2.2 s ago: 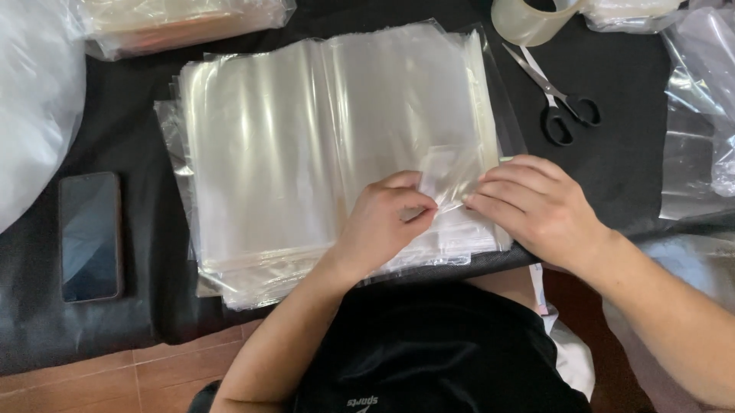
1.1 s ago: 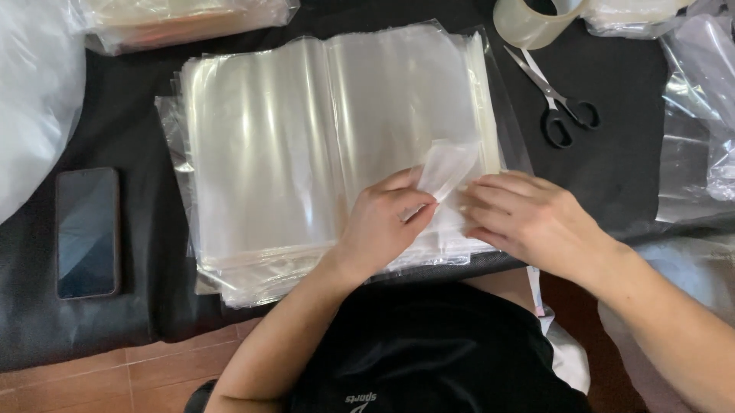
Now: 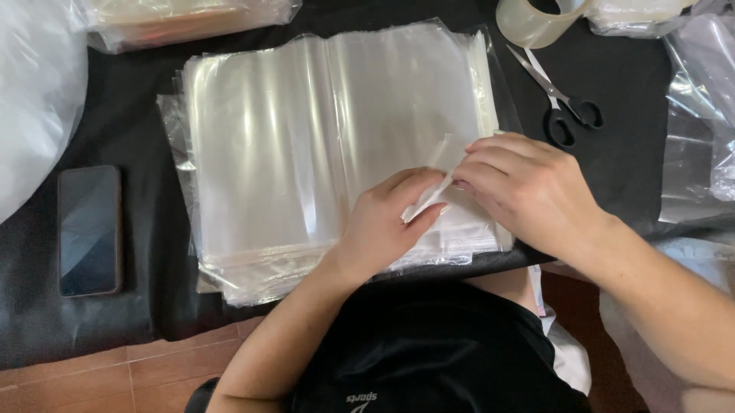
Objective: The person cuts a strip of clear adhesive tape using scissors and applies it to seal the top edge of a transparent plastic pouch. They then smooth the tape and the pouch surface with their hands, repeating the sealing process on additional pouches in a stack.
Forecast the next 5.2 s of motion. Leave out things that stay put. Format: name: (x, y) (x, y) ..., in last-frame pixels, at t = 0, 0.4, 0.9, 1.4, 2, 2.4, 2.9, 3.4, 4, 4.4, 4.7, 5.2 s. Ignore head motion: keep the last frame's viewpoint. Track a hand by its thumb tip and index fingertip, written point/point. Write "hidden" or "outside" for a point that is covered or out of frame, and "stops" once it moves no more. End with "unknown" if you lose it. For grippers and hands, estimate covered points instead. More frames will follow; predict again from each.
stack of clear plastic pouches: (342, 159) (345, 159) (347, 158) (358, 150) (357, 150) (354, 155) stops
left hand: (439, 202)/(441, 178) (435, 200)/(450, 166) (448, 233)/(454, 210) (442, 208)/(447, 203) (476, 226)/(471, 210) (451, 200)/(452, 197) (461, 219)/(463, 209) (449, 205)/(451, 199) (470, 221)/(471, 212) (476, 229)/(479, 214) (452, 209)/(461, 199) (424, 160)/(433, 152)
right hand: (458, 175)/(462, 177) (458, 176)/(439, 146) (441, 161)/(433, 153) (442, 157)/(442, 149) (436, 154)/(433, 137) (441, 147)/(436, 150) (437, 147)/(446, 142) (441, 141)/(425, 143) (438, 157)/(450, 145) (443, 154)/(429, 153) (441, 161)/(428, 155) (440, 148)/(423, 148)

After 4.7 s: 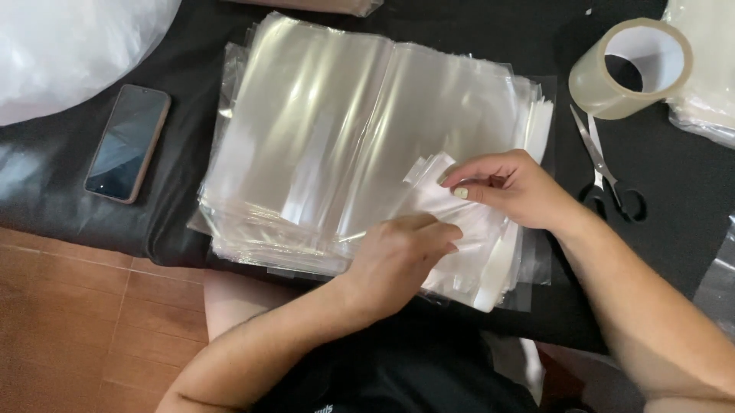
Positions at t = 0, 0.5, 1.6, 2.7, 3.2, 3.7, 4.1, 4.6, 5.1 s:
left hand: (446, 245)/(458, 239) (434, 187)/(445, 183) (435, 207)/(441, 196) (433, 182)/(447, 166) (443, 258)/(457, 254) (430, 180)/(438, 169) (454, 279)/(463, 265) (438, 203)/(447, 187) (443, 279)/(454, 264)
right hand: (455, 195)/(445, 185) (457, 183)/(442, 177) (465, 182)/(445, 171) (458, 194)/(448, 170) (454, 194)/(448, 189) (460, 197)/(455, 173) (459, 195)/(461, 196) (462, 186)/(441, 182) (458, 196)/(463, 201)

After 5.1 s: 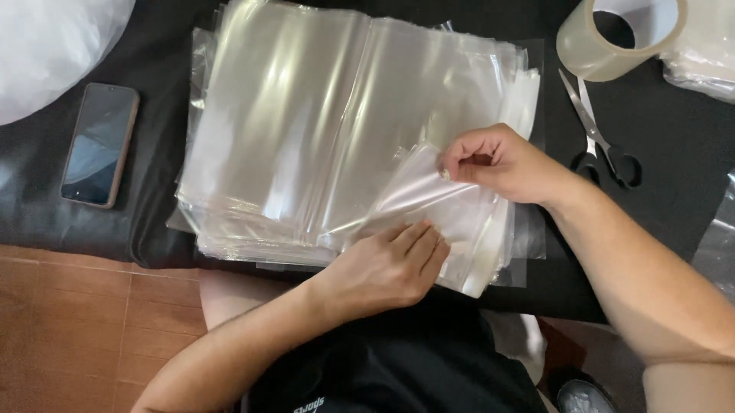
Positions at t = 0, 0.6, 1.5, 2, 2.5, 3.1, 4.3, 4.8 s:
left hand: (433, 259)/(444, 243) (419, 183)/(425, 179) (427, 226)/(437, 222) (415, 176)/(416, 159) (428, 250)/(445, 235) (426, 192)/(424, 177) (449, 262)/(446, 232) (433, 227)/(434, 221)
right hand: (445, 172)/(450, 177) (444, 158)/(424, 158) (435, 177)/(421, 165) (438, 178)/(430, 172) (440, 173)/(433, 164) (440, 172)/(436, 161) (436, 166)/(441, 173) (433, 164)/(438, 175)

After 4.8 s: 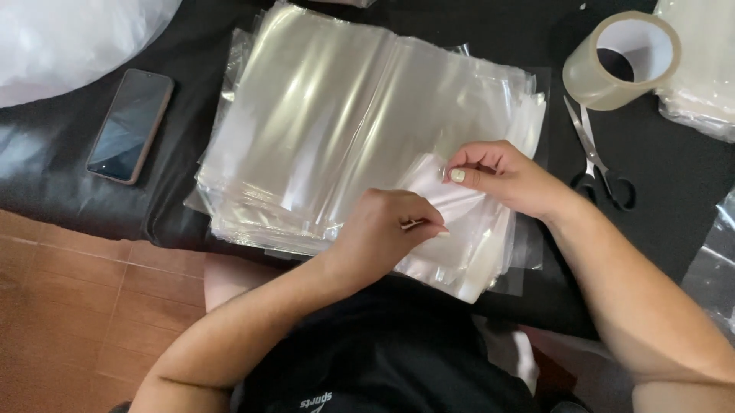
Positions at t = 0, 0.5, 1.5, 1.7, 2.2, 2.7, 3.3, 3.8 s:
left hand: (439, 228)/(441, 222) (444, 254)/(444, 242) (442, 269)/(452, 251) (440, 240)/(444, 236) (420, 178)/(431, 165) (430, 249)/(446, 241) (445, 210)/(433, 203) (443, 220)/(425, 206)
right hand: (444, 169)/(447, 180) (448, 182)/(459, 174) (449, 198)/(450, 191) (443, 200)/(434, 188) (442, 200)/(434, 178) (441, 195)/(432, 190) (444, 197)/(427, 189) (445, 194)/(432, 198)

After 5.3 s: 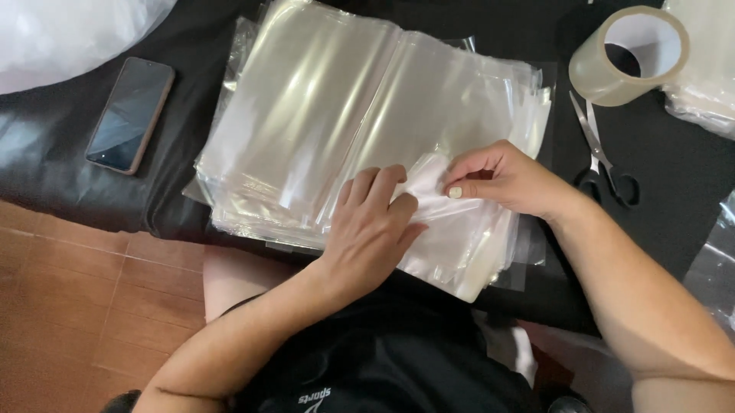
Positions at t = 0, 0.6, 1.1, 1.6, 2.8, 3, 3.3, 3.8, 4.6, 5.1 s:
left hand: (420, 224)/(406, 211) (414, 201)/(403, 196) (403, 214)/(410, 146) (422, 219)/(443, 196) (426, 229)/(434, 222) (425, 213)/(428, 196) (418, 187)/(427, 163) (440, 256)/(457, 246) (434, 195)/(435, 194) (431, 192)/(431, 169)
right hand: (446, 196)/(445, 194) (441, 202)/(434, 184) (438, 195)/(434, 146) (476, 204)/(434, 184) (447, 182)/(469, 181) (455, 183)/(473, 171) (453, 187)/(462, 162) (447, 186)/(470, 171) (449, 184)/(465, 169) (456, 170)/(454, 160)

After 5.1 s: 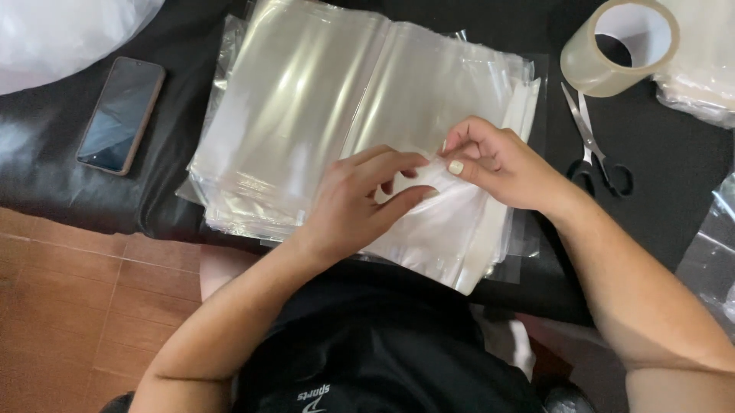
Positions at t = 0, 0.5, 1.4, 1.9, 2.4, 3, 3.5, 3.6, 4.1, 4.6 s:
left hand: (423, 185)/(422, 162) (379, 192)/(380, 142) (412, 231)/(424, 223) (410, 171)/(397, 159) (428, 246)/(444, 231) (414, 176)/(411, 176) (437, 245)/(430, 237) (430, 247)/(432, 235) (425, 201)/(429, 197) (425, 203)/(432, 202)
right hand: (449, 163)/(447, 153) (442, 184)/(438, 181) (447, 159)/(442, 153) (447, 178)/(444, 164) (443, 167)/(441, 156) (451, 155)/(444, 157) (445, 162)/(444, 156) stops

